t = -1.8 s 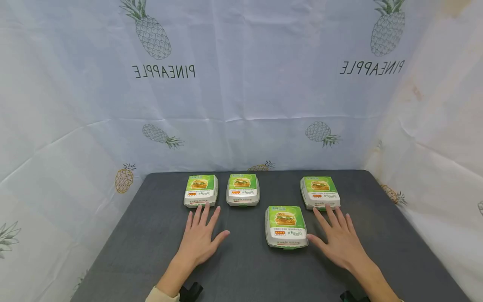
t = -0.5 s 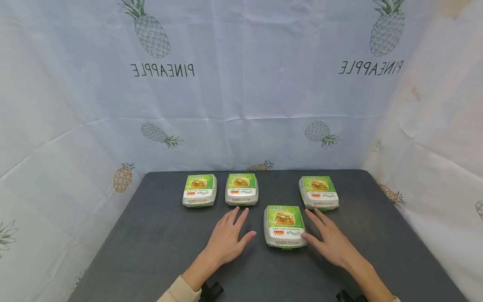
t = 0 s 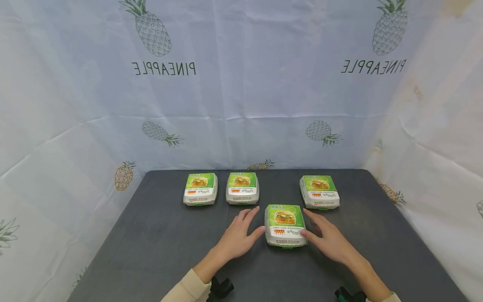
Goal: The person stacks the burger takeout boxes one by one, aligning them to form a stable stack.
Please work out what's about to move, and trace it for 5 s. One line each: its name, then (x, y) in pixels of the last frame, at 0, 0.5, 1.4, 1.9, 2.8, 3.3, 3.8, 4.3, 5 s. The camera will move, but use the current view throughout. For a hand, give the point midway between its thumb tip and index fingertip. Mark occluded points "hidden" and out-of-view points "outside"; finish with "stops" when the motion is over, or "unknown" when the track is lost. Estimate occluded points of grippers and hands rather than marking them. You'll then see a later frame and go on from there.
green and white burger box: (285, 226) (286, 225) (282, 225) (272, 225) (263, 233) stops
left hand: (262, 220) (270, 218) (270, 219) (259, 218) (250, 226) stops
right hand: (304, 222) (302, 220) (297, 221) (286, 221) (277, 228) (283, 225) (296, 215) (314, 203) (331, 190)

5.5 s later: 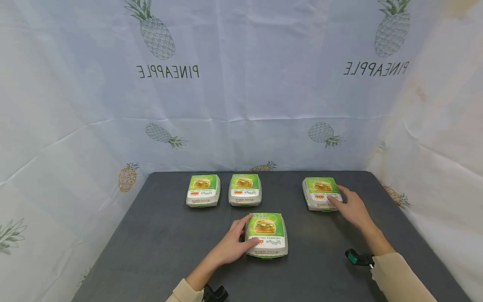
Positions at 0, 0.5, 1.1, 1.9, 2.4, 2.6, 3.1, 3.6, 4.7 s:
green and white burger box: (322, 193) (322, 194) (318, 196) (310, 197) (298, 202) (294, 204) (290, 209) (288, 211) (280, 215)
left hand: (256, 228) (256, 229) (256, 229) (256, 228) (256, 228) (256, 228) (256, 228) (256, 227) (266, 216)
right hand: (335, 192) (336, 194) (333, 195) (327, 197) (316, 201) (313, 204) (307, 207) (305, 209) (297, 216)

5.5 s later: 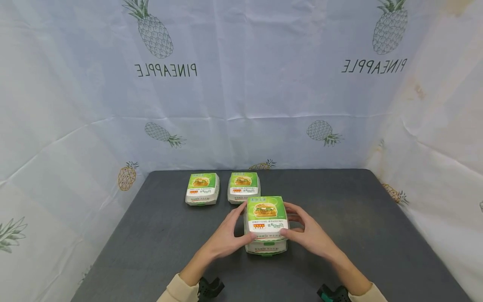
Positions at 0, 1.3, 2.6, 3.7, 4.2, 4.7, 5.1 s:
green and white burger box: (244, 188) (244, 188) (244, 187) (244, 179) (242, 170) (244, 168) (248, 169)
left hand: (251, 219) (242, 211) (238, 187) (237, 180) (234, 171) (235, 170) (238, 172)

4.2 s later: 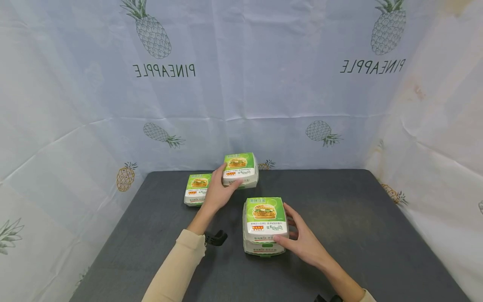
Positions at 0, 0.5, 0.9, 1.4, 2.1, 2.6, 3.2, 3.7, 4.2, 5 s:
green and white burger box: (241, 170) (243, 168) (247, 169) (252, 177) (257, 191) (260, 194) (264, 197) (267, 201) stops
left hand: (232, 172) (233, 171) (236, 172) (240, 180) (246, 193) (250, 197) (250, 200) (251, 207) (238, 203) (210, 188)
right hand: (280, 222) (279, 221) (279, 221) (280, 221) (282, 220) (281, 203) (283, 199) (286, 204) stops

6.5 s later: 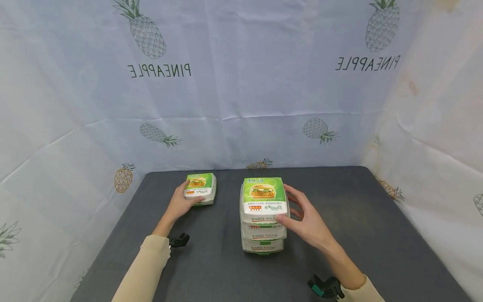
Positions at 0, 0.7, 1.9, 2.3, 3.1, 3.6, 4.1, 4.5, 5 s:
green and white burger box: (200, 189) (202, 184) (215, 164) (224, 162) (244, 171) (248, 174) (251, 175) (254, 176) (260, 179)
left hand: (193, 189) (196, 183) (207, 165) (216, 162) (236, 171) (241, 174) (245, 176) (246, 177) (247, 182)
right hand: (282, 202) (282, 202) (283, 202) (283, 202) (283, 202) (281, 189) (272, 183) (277, 178) (285, 178)

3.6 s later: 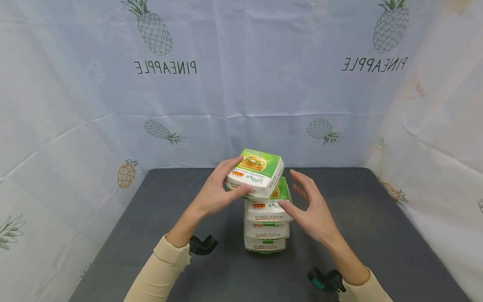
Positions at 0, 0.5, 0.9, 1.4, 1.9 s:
green and white burger box: (255, 173) (258, 173) (262, 174) (268, 177) (269, 180)
left hand: (246, 173) (250, 175) (251, 176) (252, 181) (252, 183)
right hand: (286, 189) (277, 183) (282, 178) (290, 177) (293, 180)

